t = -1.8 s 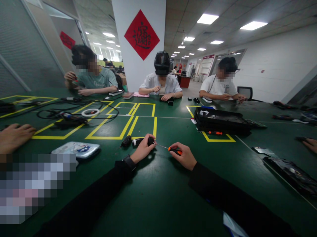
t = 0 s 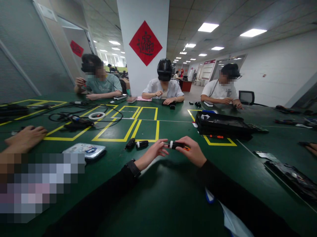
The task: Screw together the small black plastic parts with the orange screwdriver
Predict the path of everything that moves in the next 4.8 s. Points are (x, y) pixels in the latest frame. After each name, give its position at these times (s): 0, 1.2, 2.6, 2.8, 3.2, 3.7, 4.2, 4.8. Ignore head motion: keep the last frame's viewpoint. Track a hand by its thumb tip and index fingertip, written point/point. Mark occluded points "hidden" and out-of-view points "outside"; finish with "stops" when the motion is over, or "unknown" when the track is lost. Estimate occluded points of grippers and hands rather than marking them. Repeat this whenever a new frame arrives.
orange and black screwdriver: (185, 148) (171, 145) (171, 163) stops
black plastic part with white band: (174, 145) (237, 145) stops
left hand: (164, 145)/(169, 142) (164, 148)/(163, 148) (169, 153)/(170, 154) (168, 153)/(168, 154) (167, 152)/(168, 154) (172, 158)/(175, 156) stops
right hand: (179, 148)/(177, 142) (169, 148)/(172, 149) (169, 151)/(167, 151) (169, 152)/(166, 151) (170, 152)/(167, 152) (193, 137)/(191, 136) (245, 147)/(243, 146) (243, 147)/(241, 147)

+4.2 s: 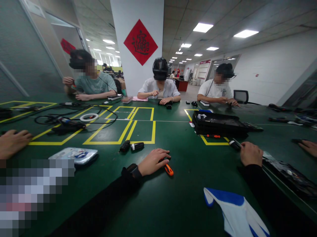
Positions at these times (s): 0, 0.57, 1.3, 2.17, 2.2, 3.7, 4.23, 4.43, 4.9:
orange and black screwdriver: (167, 168) (167, 168) (167, 168) (167, 168) (167, 168) (167, 154) (168, 154) stops
black plastic part with white band: (137, 146) (137, 146) (137, 146) hidden hidden (149, 145) stops
left hand: (169, 161)/(172, 157) (169, 161)/(172, 158) (169, 161)/(172, 157) (146, 146)/(145, 144) (147, 146)/(145, 145) (153, 147)/(153, 141) (154, 147)/(154, 140) (155, 148)/(155, 142) (154, 149)/(154, 143)
right hand: (242, 146)/(240, 145) (240, 146)/(239, 146) (236, 146)/(235, 142) (239, 140)/(243, 136) (239, 139)/(242, 134) (168, 159)/(165, 157) (168, 158)/(166, 152) (170, 153)/(168, 155) (170, 155)/(168, 151)

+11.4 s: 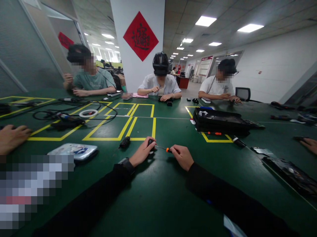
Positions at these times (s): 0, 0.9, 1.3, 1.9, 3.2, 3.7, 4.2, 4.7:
right hand: (172, 148)/(171, 154) (170, 149)/(167, 153) (170, 152)/(169, 148) (169, 153)/(168, 148) (170, 150)/(169, 153) (169, 151)/(168, 149) stops

